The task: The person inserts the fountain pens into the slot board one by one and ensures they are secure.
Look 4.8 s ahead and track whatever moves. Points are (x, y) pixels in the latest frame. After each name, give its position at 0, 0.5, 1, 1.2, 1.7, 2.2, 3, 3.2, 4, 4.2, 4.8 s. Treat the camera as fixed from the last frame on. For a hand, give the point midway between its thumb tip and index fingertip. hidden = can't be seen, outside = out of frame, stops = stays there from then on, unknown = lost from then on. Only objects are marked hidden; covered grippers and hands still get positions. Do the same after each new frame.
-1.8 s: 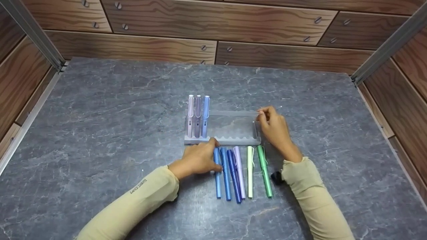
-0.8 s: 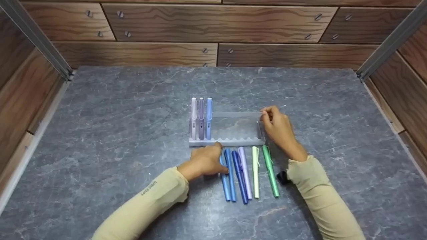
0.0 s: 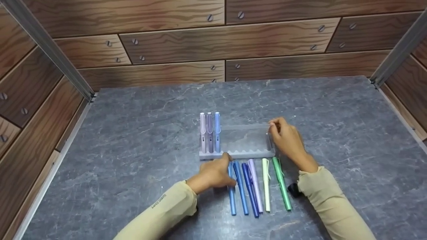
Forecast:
light blue fountain pen: (232, 189) (229, 185) (230, 175) (229, 172) (228, 164) (228, 155) (226, 141) (226, 139) (225, 134) stops
left hand: (240, 175) (237, 169) (238, 162) (238, 160) (237, 152) (236, 144) (233, 133) (233, 132) stops

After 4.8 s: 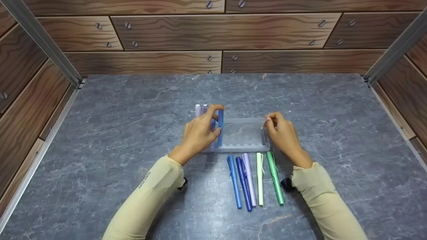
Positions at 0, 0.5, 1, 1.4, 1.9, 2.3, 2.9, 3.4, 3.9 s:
left hand: (228, 122) (229, 123) (229, 124) (230, 124) (229, 125) (235, 139) (237, 157) (236, 164) (236, 167)

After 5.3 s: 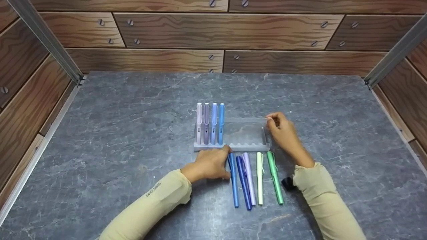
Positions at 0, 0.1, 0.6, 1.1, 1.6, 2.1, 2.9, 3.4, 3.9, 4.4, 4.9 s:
medium blue fountain pen: (234, 180) (233, 180) (229, 173) (229, 166) (231, 156) (231, 146) (230, 130) (228, 125) stops
left hand: (237, 167) (237, 166) (237, 159) (236, 153) (236, 143) (236, 135) (234, 122) (231, 118) (232, 118) stops

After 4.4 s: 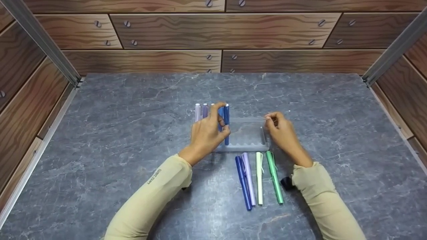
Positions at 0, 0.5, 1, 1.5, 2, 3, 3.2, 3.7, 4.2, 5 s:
left hand: (231, 119) (233, 121) (233, 120) (240, 129) (246, 142) (250, 163) (250, 166) (249, 168) stops

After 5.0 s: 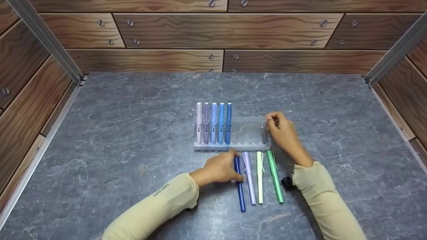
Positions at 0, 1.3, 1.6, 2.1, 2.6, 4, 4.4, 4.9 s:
navy blue fountain pen: (240, 184) (241, 178) (241, 169) (238, 155) (237, 143) (236, 129) stops
left hand: (247, 169) (250, 164) (251, 157) (248, 144) (245, 136) (243, 125) (245, 126) (247, 126)

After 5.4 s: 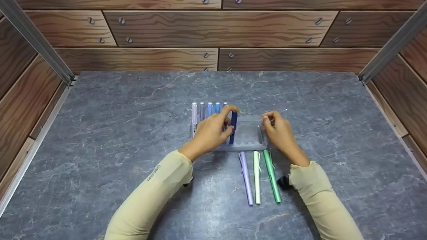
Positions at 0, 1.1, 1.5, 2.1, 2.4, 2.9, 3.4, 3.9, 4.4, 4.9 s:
left hand: (241, 122) (247, 137) (251, 147) (252, 160) (250, 164) (249, 166) (248, 167) (247, 166) (249, 162) (250, 157)

